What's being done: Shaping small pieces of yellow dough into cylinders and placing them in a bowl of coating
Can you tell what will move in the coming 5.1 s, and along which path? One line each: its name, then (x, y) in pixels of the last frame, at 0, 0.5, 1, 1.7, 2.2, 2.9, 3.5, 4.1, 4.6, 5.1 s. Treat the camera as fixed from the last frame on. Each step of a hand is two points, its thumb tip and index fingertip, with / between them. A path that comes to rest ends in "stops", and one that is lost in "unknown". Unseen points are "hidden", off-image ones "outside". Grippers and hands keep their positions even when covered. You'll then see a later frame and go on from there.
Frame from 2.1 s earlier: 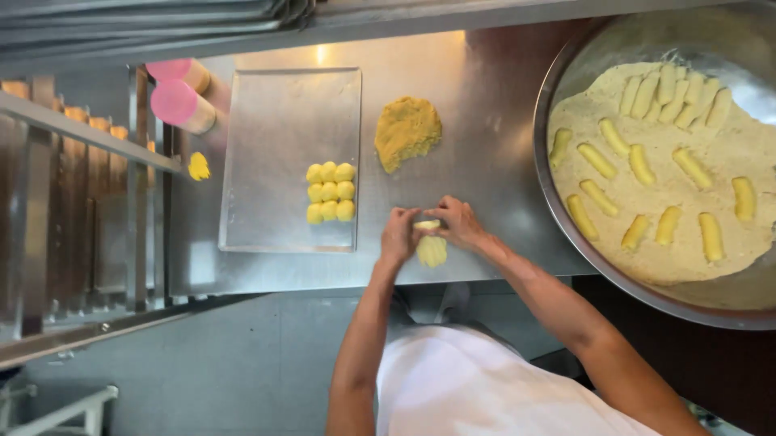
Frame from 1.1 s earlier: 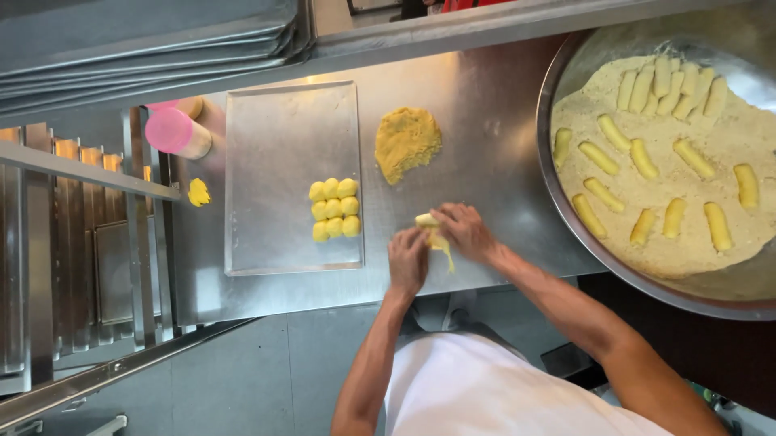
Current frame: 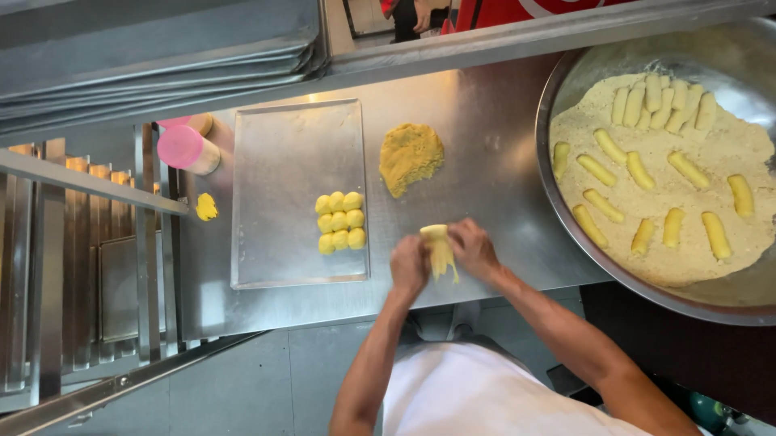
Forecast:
pale yellow dough piece: (439, 247) (444, 252) (447, 269) (459, 284) (468, 239) (469, 236) (627, 239) (661, 186) (686, 166) (676, 179)
left hand: (427, 252)/(426, 246) (437, 257)/(434, 246) (446, 287)/(442, 277) (457, 291)/(462, 279) (364, 264)/(358, 243) (443, 258)/(446, 230) (690, 209)/(691, 198) (565, 186)/(550, 181) (633, 150)/(624, 140) (529, 145)/(536, 137)
right hand: (450, 241)/(448, 233) (444, 253)/(441, 241) (457, 282)/(460, 271) (466, 290)/(466, 279) (439, 248)/(458, 220) (480, 292)/(499, 270) (698, 249)/(720, 212) (694, 195)/(689, 179) (676, 160)/(690, 146) (741, 165)/(732, 176)

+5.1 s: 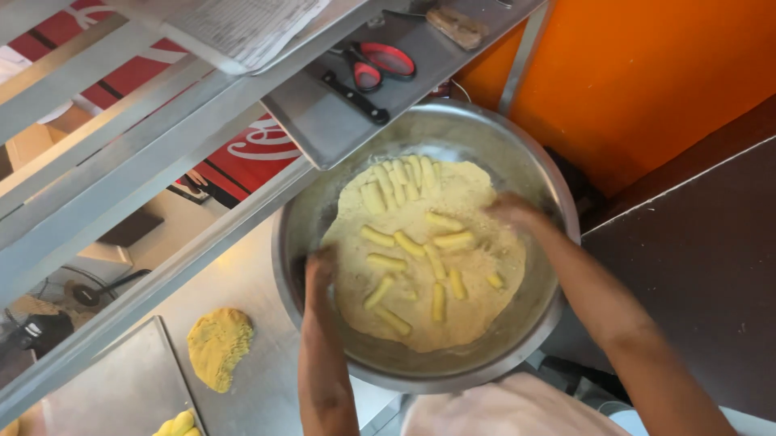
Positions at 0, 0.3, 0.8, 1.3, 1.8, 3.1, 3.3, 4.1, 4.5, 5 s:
left hand: (342, 268)/(345, 257) (387, 237)/(393, 240) (406, 245)/(407, 244) (373, 280)/(386, 292) (407, 277)/(419, 288) (407, 213)/(410, 215) (375, 269)/(381, 256) (381, 291)/(375, 276) (404, 288)/(386, 267) (419, 194)/(391, 178)
right hand: (482, 211)/(490, 215) (434, 238)/(439, 236) (476, 225)/(478, 229) (469, 241)/(483, 253) (458, 278)/(454, 286) (411, 247)/(416, 238) (434, 261)/(433, 246) (411, 331)/(405, 315) (469, 274)/(470, 259) (448, 179)/(464, 162)

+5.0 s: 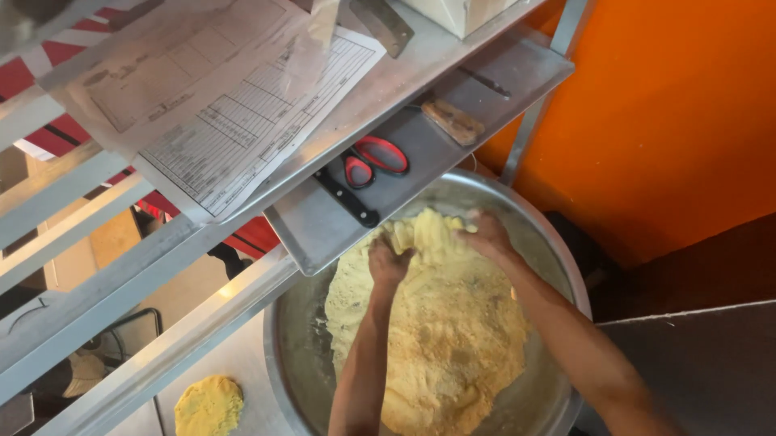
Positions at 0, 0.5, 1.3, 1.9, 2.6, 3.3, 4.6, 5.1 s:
left hand: (420, 256)/(392, 236) (376, 338)/(375, 321) (385, 429)/(391, 391) (391, 382)/(387, 357) (413, 386)/(409, 356) (401, 392)/(400, 359) (389, 345)/(421, 335) (388, 369)/(393, 340)
right hand: (450, 245)/(468, 225) (470, 387)/(459, 371) (450, 366)/(459, 338) (418, 406)/(412, 385) (441, 379)/(432, 359) (395, 337)/(394, 326) (407, 352)/(400, 326) (465, 373)/(441, 341)

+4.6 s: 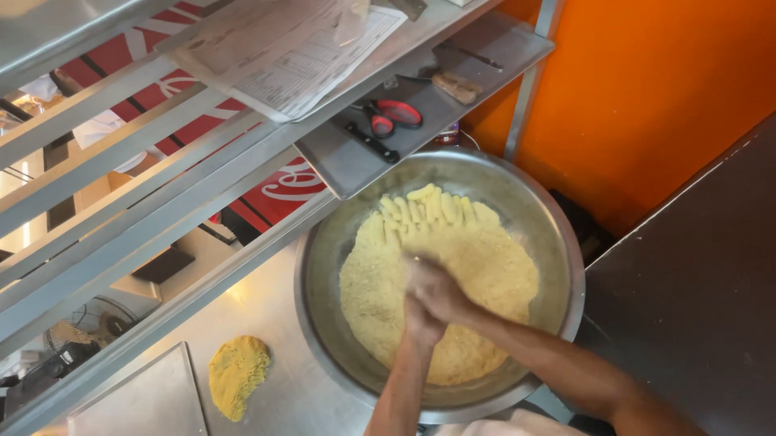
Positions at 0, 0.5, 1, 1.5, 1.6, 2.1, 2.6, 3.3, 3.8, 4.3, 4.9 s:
left hand: (403, 272)/(430, 271) (402, 272)/(406, 261) (488, 298)/(474, 273) (331, 324)/(357, 310) (276, 368)/(277, 353) (242, 388)/(221, 352) (252, 414)/(226, 375) (215, 372)/(199, 361) (180, 395)/(193, 373) (106, 433)/(153, 399) (167, 412)/(171, 394)
right hand: (418, 268)/(411, 248) (468, 292)/(447, 271) (490, 331)/(485, 317) (429, 321)/(421, 297) (389, 334)/(381, 307) (225, 379)/(215, 357) (221, 411)/(213, 376) (204, 366)/(210, 348) (195, 390)/(209, 356) (175, 419)/(182, 382) (226, 375)/(244, 350)

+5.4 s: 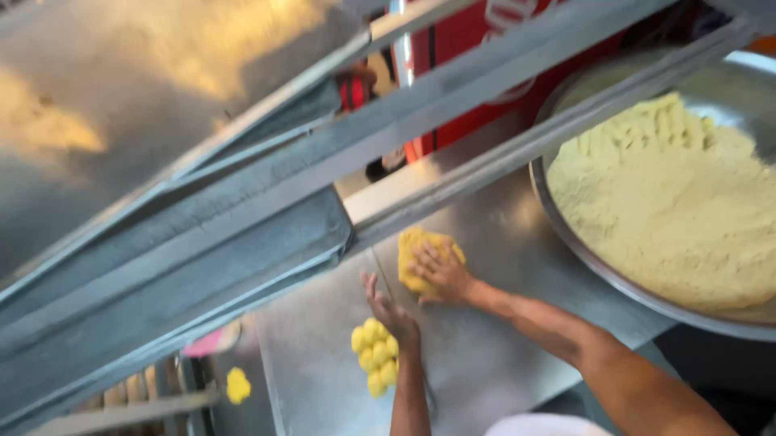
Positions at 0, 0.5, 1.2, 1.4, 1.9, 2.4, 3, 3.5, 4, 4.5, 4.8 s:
pale yellow dough piece: (360, 339) (360, 339) (360, 339) (360, 339) (360, 339) (360, 339) (352, 348) (483, 365) (457, 360) (479, 361) (494, 374)
lump of dark yellow filling: (428, 260) (426, 271) (435, 276) (435, 268) (433, 272) (428, 274) (431, 272) stops
left hand: (375, 295)/(372, 275) (371, 247)/(383, 241) (422, 239)/(416, 234) (452, 254)/(423, 232) (450, 250)/(424, 234) (415, 278)/(393, 266) (356, 346)/(353, 338) (483, 356)/(474, 348) (477, 401)/(465, 391) (491, 378)/(488, 372) (519, 423)/(510, 398)
right hand: (416, 299)/(408, 263) (436, 241)/(421, 242) (507, 268)/(508, 262) (515, 277)/(511, 273) (510, 276)/(501, 275) (432, 267)/(428, 243) (406, 298)/(408, 274) (484, 356)/(489, 354) (421, 360)/(417, 335) (498, 377)/(489, 375) (524, 415)/(508, 397)

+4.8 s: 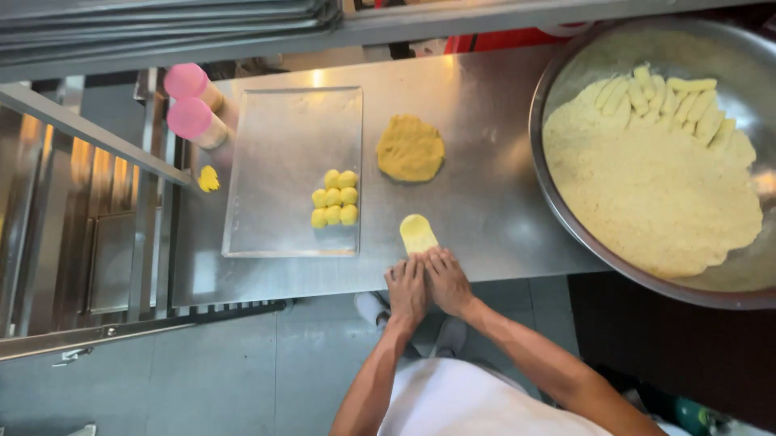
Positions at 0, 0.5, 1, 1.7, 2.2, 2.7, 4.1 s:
pinch of dark yellow filling: hidden hidden hidden (427, 204) (411, 217) (418, 216) hidden
left hand: (421, 276)/(423, 256) (416, 282)/(418, 269) (397, 239)/(401, 235) (395, 245)/(392, 232) (412, 224)/(409, 214) (415, 227)/(412, 221) (380, 214)/(382, 203)
right hand: (428, 273)/(422, 255) (431, 212)/(426, 202) (422, 165)/(428, 152) (425, 212)/(426, 197) (416, 221)/(414, 212) (426, 224)/(423, 213) (401, 198)/(403, 201)

